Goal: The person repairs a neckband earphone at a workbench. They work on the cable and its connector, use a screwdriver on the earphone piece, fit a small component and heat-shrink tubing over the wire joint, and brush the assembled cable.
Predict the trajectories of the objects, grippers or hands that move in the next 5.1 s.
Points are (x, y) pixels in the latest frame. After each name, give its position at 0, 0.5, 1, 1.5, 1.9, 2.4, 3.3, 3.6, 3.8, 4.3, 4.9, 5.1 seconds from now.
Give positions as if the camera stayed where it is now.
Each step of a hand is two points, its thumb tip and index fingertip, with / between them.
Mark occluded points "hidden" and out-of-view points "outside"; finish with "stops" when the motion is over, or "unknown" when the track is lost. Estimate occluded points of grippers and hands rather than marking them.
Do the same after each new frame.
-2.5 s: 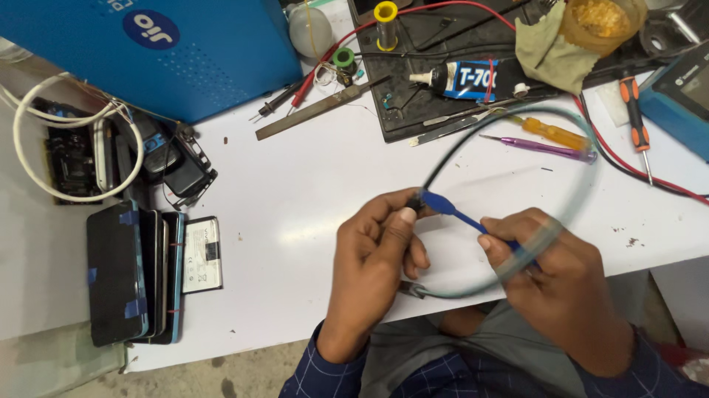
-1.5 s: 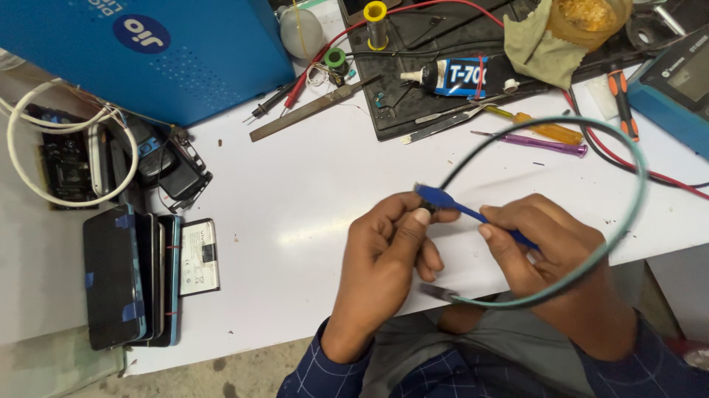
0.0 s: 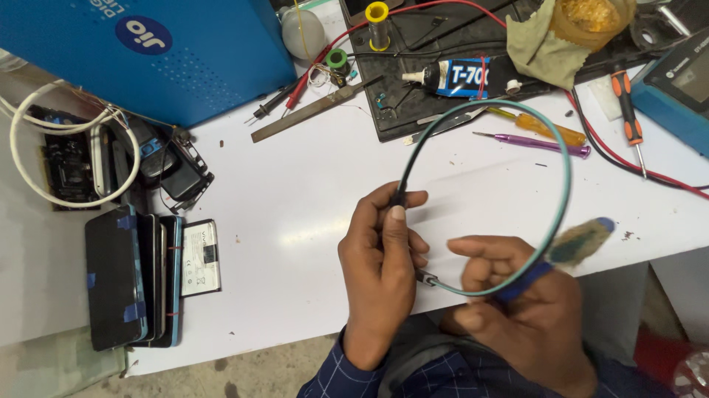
teal and black neckband earphone: (561, 144) (591, 147) (533, 132) (646, 170) (596, 142) (690, 199) (664, 205) (682, 193) (606, 185) (611, 186) (638, 180) (672, 174)
blue toothbrush: (539, 269) (575, 199) (505, 208) (464, 225) (478, 235) (461, 225) (476, 233) (459, 236) (478, 234) (477, 239) (479, 207) (466, 217)
left hand: (398, 208)/(406, 192) (365, 211)/(418, 205) (410, 229)/(427, 211) (424, 230)/(441, 216) (417, 227)/(431, 197) (432, 237)/(447, 230) (414, 239)/(430, 215) (412, 237)/(426, 211) (394, 237)/(413, 212) (394, 233)/(418, 209) (406, 239)/(426, 215) (401, 234)/(424, 213)
right hand: (465, 299)/(463, 255) (522, 206)/(493, 208) (498, 222)/(494, 202) (470, 230)/(474, 222) (480, 237)/(480, 227) (467, 236)/(467, 219) (477, 241)/(478, 227) (467, 244)/(465, 228) (473, 242)/(472, 229) (471, 246)/(471, 232) (473, 211)/(478, 198) (470, 226)/(470, 213)

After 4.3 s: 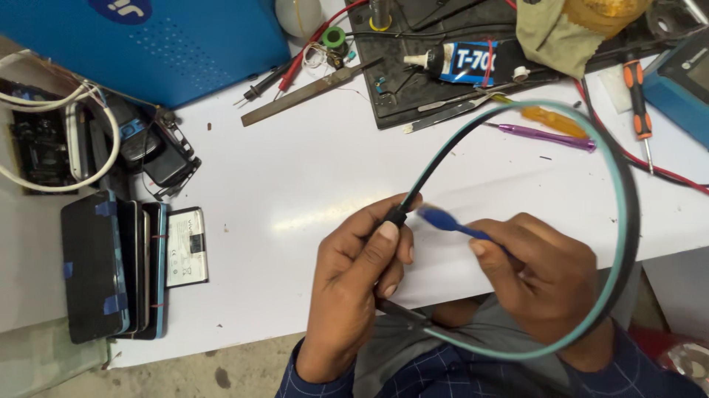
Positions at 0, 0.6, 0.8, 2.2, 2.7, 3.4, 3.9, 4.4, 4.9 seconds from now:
teal and black neckband earphone: (623, 182) (651, 176) (687, 171) (450, 57) (431, 42) (445, 126) (426, 133) (410, 158) (407, 166)
blue toothbrush: (476, 233) (480, 200) (466, 211) (448, 229) (480, 228) (490, 187) (472, 205) (463, 203) (451, 211)
left hand: (392, 226)/(417, 201) (404, 233)/(425, 207) (399, 227)/(423, 205) (411, 244)/(420, 218) (393, 237)/(396, 201) (399, 271)/(410, 238) (395, 258)/(414, 219) (384, 278)/(396, 241) (358, 252)/(379, 231)
right hand: (470, 240)/(471, 226) (474, 205)/(479, 191) (470, 219)/(471, 206) (463, 242)/(448, 210) (487, 239)/(479, 208) (495, 205)/(487, 178) (483, 223)/(471, 195) (473, 223)/(455, 200) (461, 230)/(446, 208)

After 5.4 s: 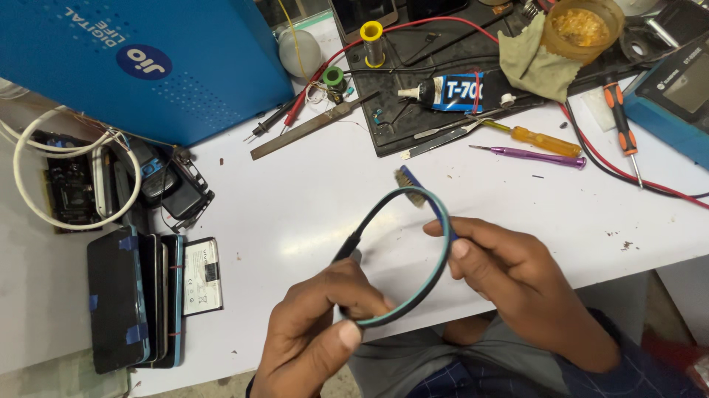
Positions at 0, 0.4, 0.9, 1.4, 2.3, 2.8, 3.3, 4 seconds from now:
teal and black neckband earphone: (446, 227) (412, 233) (408, 247) (356, 297) (353, 286) (319, 305) (315, 312) (293, 296)
blue toothbrush: (449, 230) (459, 229) (449, 236) (519, 223) (486, 228) (471, 253) (466, 253) (458, 242)
left hand: (352, 335)/(375, 316) (364, 325)/(389, 293) (359, 319)/(387, 309) (352, 310)/(368, 279) (396, 290)/(390, 284) (403, 276)/(398, 279) (403, 267)/(395, 259) (380, 255)/(379, 259)
right hand: (458, 251)/(433, 234) (467, 257)/(446, 233) (460, 253)/(452, 234) (528, 247)/(526, 220) (520, 251)/(499, 224) (504, 277)/(478, 246) (503, 277)/(477, 245) (485, 273)/(468, 245)

